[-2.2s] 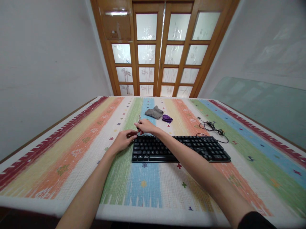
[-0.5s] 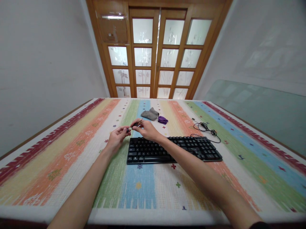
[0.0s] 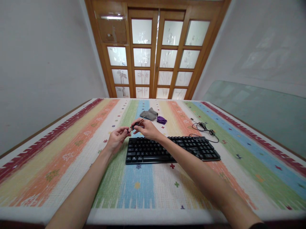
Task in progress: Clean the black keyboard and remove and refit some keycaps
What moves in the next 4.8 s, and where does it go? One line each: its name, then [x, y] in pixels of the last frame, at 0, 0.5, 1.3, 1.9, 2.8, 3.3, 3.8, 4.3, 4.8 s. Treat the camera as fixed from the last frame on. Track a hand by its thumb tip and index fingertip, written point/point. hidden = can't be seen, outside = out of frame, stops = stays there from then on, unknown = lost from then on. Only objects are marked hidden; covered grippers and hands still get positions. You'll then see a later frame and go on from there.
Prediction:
keycap puller: [137, 124] [139, 123] [141, 127] [144, 126] [142, 126] [143, 127] [138, 130] [139, 126] [138, 126]
left hand: [128, 131]/[129, 130] [133, 135]/[131, 132] [129, 136]/[129, 136] [129, 128]/[130, 128] [137, 134]/[139, 134] [138, 142]/[140, 137] [139, 139]/[139, 139] stops
right hand: [131, 128]/[132, 128] [135, 126]/[136, 127] [137, 130]/[139, 130] [140, 131]/[140, 132] [138, 131]/[138, 132] [138, 133]/[139, 132] [135, 136]/[135, 135] [135, 131]/[136, 131] [135, 130]/[137, 133]

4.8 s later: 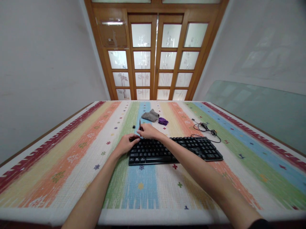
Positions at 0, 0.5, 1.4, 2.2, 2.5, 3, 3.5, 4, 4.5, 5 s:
keycap puller: [141, 127] [142, 125] [143, 126] [149, 122] [148, 125] [150, 130] [145, 131] [144, 129] stops
black keycap: hidden [141, 136] [143, 135] [140, 131] [136, 128] [138, 132] [139, 127] stops
left hand: [140, 140]/[141, 139] [142, 139]/[141, 139] [142, 138]/[142, 137] [139, 133]/[137, 133] [135, 130]/[134, 130] [136, 134]/[136, 133] [136, 127]/[137, 127] [136, 127]/[137, 127] [136, 128]/[137, 126] [136, 130]/[137, 128]
right hand: [137, 132]/[139, 134] [139, 130]/[140, 133] [142, 132]/[140, 132] [143, 125]/[144, 126] [143, 129]/[144, 130] [146, 136]/[146, 135] [143, 138]/[142, 136] stops

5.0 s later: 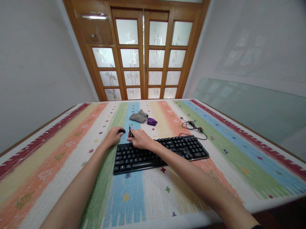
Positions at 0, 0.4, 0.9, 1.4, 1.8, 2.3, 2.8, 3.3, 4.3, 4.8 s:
left hand: [123, 134]/[125, 132] [123, 134]/[125, 131] [123, 133]/[125, 131] [123, 133]/[125, 131] [124, 133]/[124, 130] [123, 132]/[124, 129] [127, 142]/[130, 142] [128, 142]/[131, 141] [131, 142]/[131, 141] [131, 144]/[131, 143]
right hand: [128, 140]/[128, 138] [128, 138]/[128, 138] [128, 137]/[128, 138] [128, 137]/[127, 137] [128, 137]/[127, 138] [128, 137]/[127, 138] [128, 136]/[128, 138] [129, 139]/[130, 138] [130, 132]/[129, 132] [130, 135]/[131, 135]

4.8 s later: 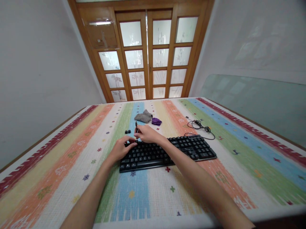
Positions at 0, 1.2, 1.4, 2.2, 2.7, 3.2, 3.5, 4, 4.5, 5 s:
keycap puller: [137, 128] [140, 123] [140, 124] [139, 125] [139, 124] [140, 124] [141, 123] [142, 120] stops
black keycap: [136, 140] [134, 130] [134, 130] [133, 129] [135, 127] [135, 127] [135, 127] [136, 126] [135, 130] [134, 130]
left hand: [137, 144]/[136, 143] [131, 132]/[131, 132] [131, 131]/[131, 132] [132, 132]/[132, 132] [131, 131]/[131, 132] [129, 133]/[130, 131] [132, 131]/[133, 128] [135, 129]/[136, 129] [134, 132]/[136, 132] [134, 133]/[135, 131]
right hand: [135, 134]/[136, 135] [137, 129]/[139, 127] [137, 129]/[139, 127] [136, 131]/[138, 129] [136, 131]/[138, 128] [137, 130]/[140, 128] [138, 129]/[140, 127] [139, 127]/[141, 126] stops

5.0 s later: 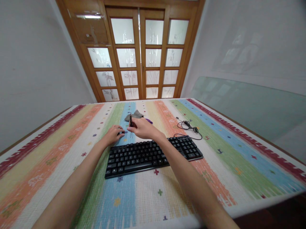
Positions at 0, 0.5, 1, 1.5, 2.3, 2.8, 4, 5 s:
black keyboard: [155, 155] [155, 155] [155, 155] [155, 155] [155, 157] [154, 157] [153, 162] [154, 162]
keycap puller: [131, 122] [130, 122] [131, 123] [130, 124] [136, 136] [149, 150] [147, 153] [129, 140]
left hand: [123, 134]/[125, 133] [122, 134]/[123, 134] [122, 134]/[123, 133] [122, 133]/[123, 129] [128, 175]/[130, 143] [127, 176]/[129, 145] [123, 167]/[124, 148] [124, 161]/[126, 148]
right hand: [127, 129]/[129, 128] [127, 130]/[129, 128] [128, 129]/[130, 128] [127, 131]/[129, 129] [133, 144]/[135, 142] [147, 153]/[147, 155] [142, 156]/[142, 156] [126, 146]/[125, 145]

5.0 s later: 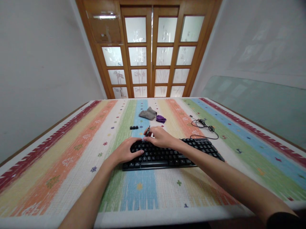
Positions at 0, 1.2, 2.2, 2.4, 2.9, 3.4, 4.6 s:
keycap puller: [147, 132] [145, 133] [143, 128] [144, 128] [144, 127] [144, 129] [152, 129]
black keycap: hidden hidden hidden [144, 139] [143, 139] [139, 139] [140, 128]
left hand: [143, 151]/[144, 141] [143, 151]/[144, 142] [143, 151]/[143, 142] [143, 149]/[144, 141] [142, 141]/[143, 138] [142, 143]/[141, 134] [140, 130]/[141, 129]

